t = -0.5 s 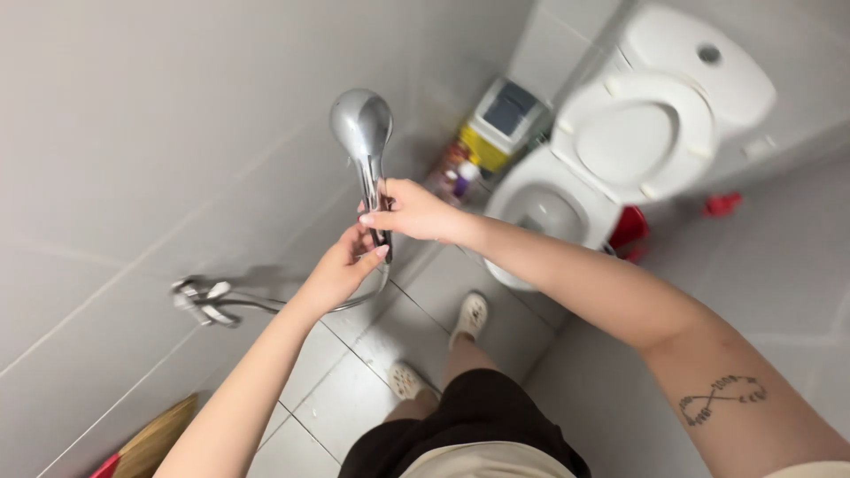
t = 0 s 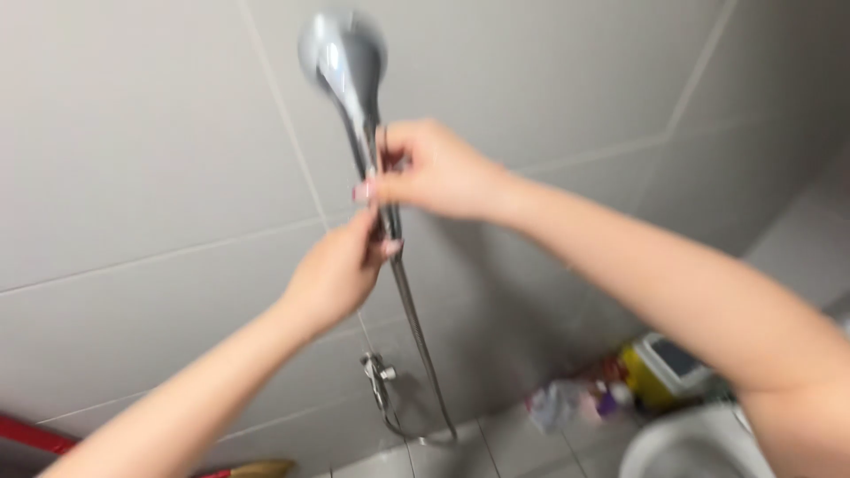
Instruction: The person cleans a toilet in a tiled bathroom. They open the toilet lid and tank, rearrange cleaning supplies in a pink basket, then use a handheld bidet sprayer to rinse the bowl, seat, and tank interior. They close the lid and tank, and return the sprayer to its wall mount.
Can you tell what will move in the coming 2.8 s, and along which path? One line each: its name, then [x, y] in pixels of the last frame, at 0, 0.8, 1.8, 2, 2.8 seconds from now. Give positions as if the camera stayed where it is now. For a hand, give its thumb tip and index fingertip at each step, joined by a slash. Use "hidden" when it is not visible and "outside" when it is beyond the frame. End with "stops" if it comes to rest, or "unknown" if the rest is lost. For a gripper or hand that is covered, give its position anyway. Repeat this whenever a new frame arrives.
chrome handheld shower head with hose: [364, 130] outside outside outside hidden
left hand: [398, 249]/[383, 230] outside outside [442, 25]/[430, 14] [459, 208]/[447, 189]
right hand: [365, 197]/[373, 187] outside outside outside [448, 183]/[437, 170]

